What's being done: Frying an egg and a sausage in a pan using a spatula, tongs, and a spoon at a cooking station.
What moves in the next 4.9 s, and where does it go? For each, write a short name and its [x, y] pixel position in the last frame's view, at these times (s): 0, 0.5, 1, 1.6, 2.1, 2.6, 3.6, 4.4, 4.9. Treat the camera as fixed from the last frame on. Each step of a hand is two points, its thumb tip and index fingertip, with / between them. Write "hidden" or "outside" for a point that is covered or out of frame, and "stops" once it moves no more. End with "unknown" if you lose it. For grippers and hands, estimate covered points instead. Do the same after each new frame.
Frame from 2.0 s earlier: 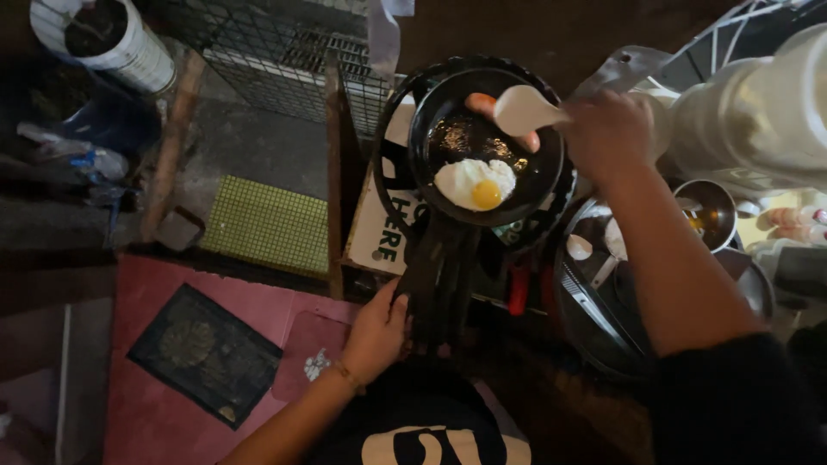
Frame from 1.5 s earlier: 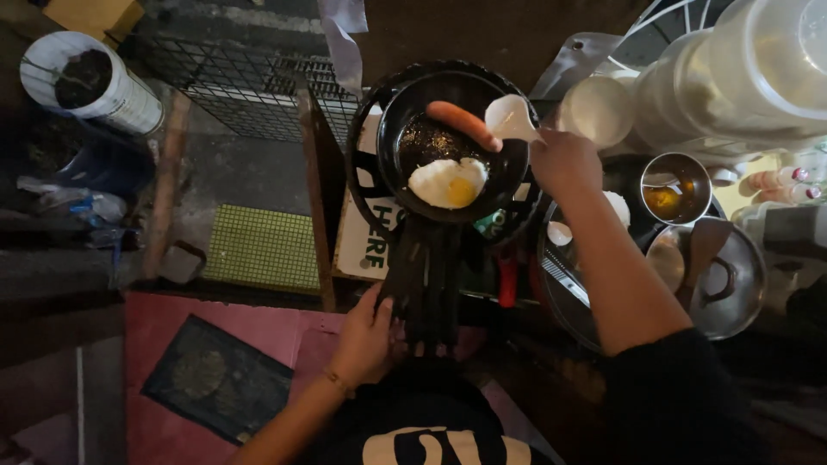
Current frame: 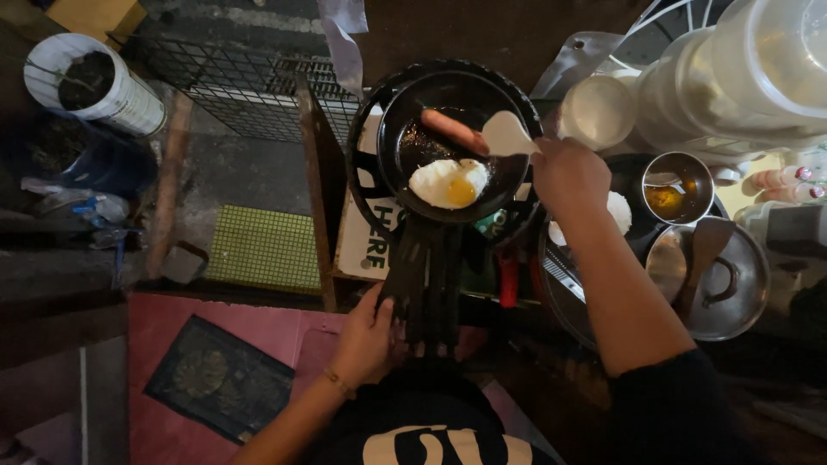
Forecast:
white plastic rice paddle: [516, 138] [517, 133] [487, 135] stops
left hand: [388, 298]/[388, 282] [388, 299]/[386, 284] [391, 297]/[385, 283] [388, 300]/[387, 282] [388, 301]/[385, 282] [388, 301]/[392, 283] [366, 298]/[358, 279] stops
right hand: [528, 150]/[542, 151] [526, 149]/[555, 159] [506, 149]/[507, 146] [509, 144]/[510, 147] [509, 144]/[512, 143] [511, 149]/[512, 152] [512, 154]/[507, 155] [508, 142]/[513, 149] [506, 144]/[513, 154]

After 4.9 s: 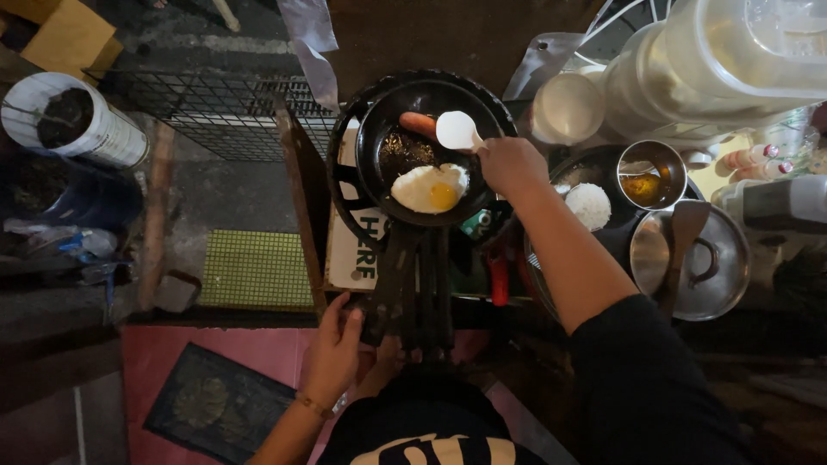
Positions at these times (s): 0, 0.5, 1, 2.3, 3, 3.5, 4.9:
white plastic rice paddle: [464, 133] [539, 106] [687, 263] [637, 281] [512, 280] [437, 284] [371, 295]
metal tongs: [534, 261] [534, 261] [534, 261] [534, 261] [534, 261] [575, 288] [491, 177]
left hand: [356, 313]/[349, 295] [353, 308]/[347, 288] [355, 279]/[347, 257] [544, 344]/[543, 339] [526, 319]/[522, 332] [454, 322]/[466, 336] [394, 337]/[409, 344]
right hand: [482, 147]/[491, 156] [572, 132]/[568, 131] [694, 304]/[683, 314] [635, 322]/[634, 313] [520, 342]/[528, 307] [596, 327]/[612, 299] [514, 197]/[509, 214]

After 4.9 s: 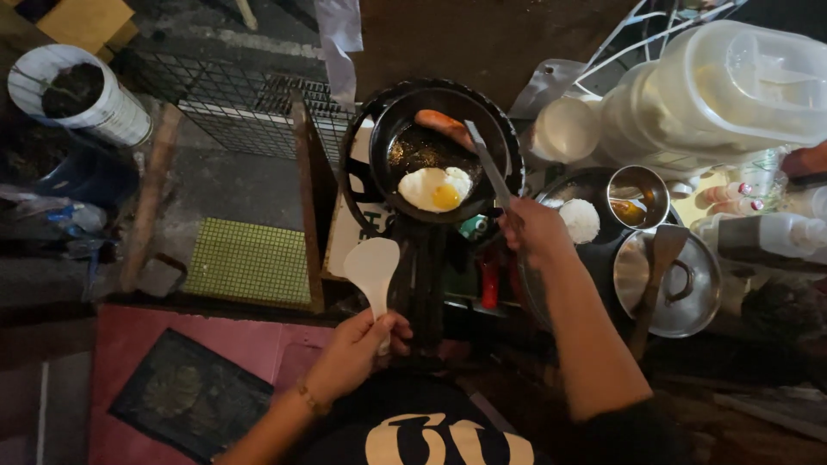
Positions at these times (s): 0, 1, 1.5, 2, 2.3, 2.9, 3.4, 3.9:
white plastic rice paddle: [373, 276] [349, 262] [343, 261] [340, 261] [339, 262] [339, 262] [333, 265] [341, 254]
metal tongs: [495, 178] [480, 194] [510, 188] [515, 180] [514, 182] [511, 172] [517, 174] [541, 200]
left hand: [392, 318]/[405, 326] [371, 301]/[385, 311] [364, 299]/[379, 306] [361, 298]/[376, 309] [360, 299]/[376, 307] [362, 300]/[376, 309] [354, 303]/[370, 311] [361, 287]/[379, 294]
right hand: [513, 199]/[507, 215] [495, 223]/[485, 227] [530, 234]/[540, 212] [536, 211]/[541, 202] [545, 200]/[551, 227] [535, 205]/[536, 184] [545, 208]/[554, 186] [566, 249]/[568, 241]

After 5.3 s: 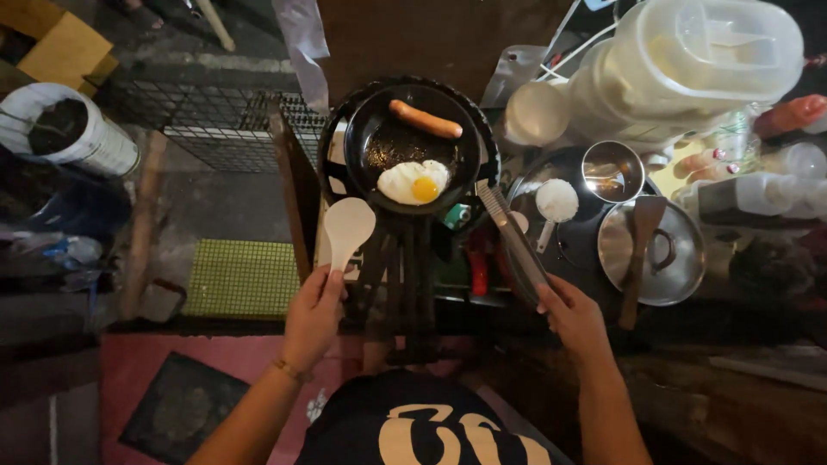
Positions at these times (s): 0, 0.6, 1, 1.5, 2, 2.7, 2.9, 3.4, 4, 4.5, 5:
white plastic rice paddle: [345, 236] [335, 223] [340, 226] [335, 227] [305, 246] [303, 249] [302, 251] [306, 252] [308, 249] [298, 253] [302, 256]
metal tongs: [516, 242] [520, 242] [513, 217] [508, 208] [485, 164] [487, 139] [490, 142] [496, 148] [493, 145] [477, 143] [491, 152]
left hand: [335, 272]/[349, 272] [320, 261]/[326, 255] [328, 265]/[333, 260] [322, 264]/[330, 258] [294, 285]/[307, 288] [294, 286]/[305, 284] [291, 290]/[302, 287] [296, 292]/[306, 289] [297, 286]/[308, 286] [288, 294]/[298, 286] [292, 296]/[301, 291]
right hand: [541, 286]/[545, 280] [545, 284]/[547, 278] [537, 261]/[540, 250] [527, 256]/[541, 235] [512, 200]/[521, 171] [508, 162]/[524, 147] [511, 160]/[527, 145] [521, 165]/[528, 158] [516, 168]/[530, 151] [496, 161]/[500, 143] [535, 166]/[536, 165]

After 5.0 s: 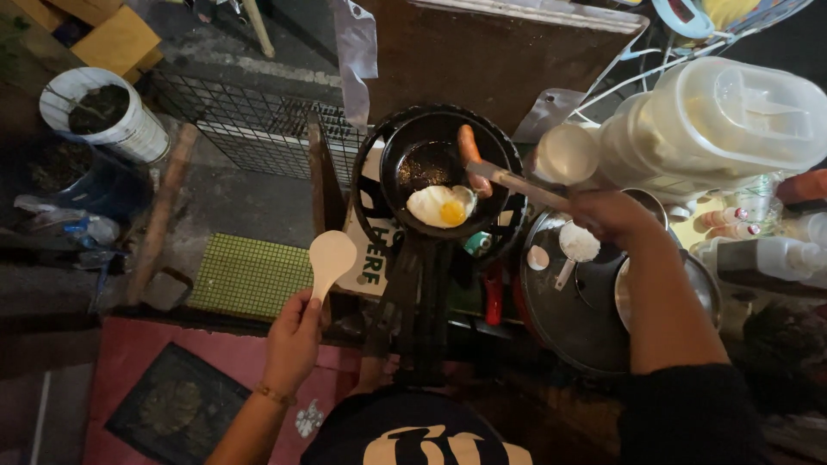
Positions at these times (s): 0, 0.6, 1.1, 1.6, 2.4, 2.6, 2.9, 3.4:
white plastic rice paddle: [329, 265] [349, 265] [385, 241] [400, 233] [392, 178] [395, 180] [395, 175] [403, 185]
metal tongs: [523, 187] [533, 220] [623, 334] [604, 363] [606, 350] [603, 352] [615, 346] [614, 349]
sausage: [473, 160] [491, 161] [602, 263] [586, 305] [565, 307] stops
left hand: [315, 303]/[324, 299] [331, 299]/[340, 295] [364, 277]/[372, 273] [376, 267]/[379, 263] [373, 201]/[360, 195] [368, 171]/[378, 164] [372, 165]/[366, 178] [377, 168]/[372, 185]
right hand: [566, 207]/[566, 206] [565, 257]/[549, 264] [645, 393]/[622, 386] [618, 400]/[611, 422] [630, 404]/[631, 409] [631, 405]/[637, 384] [637, 402]/[639, 400] [632, 396]/[632, 400]

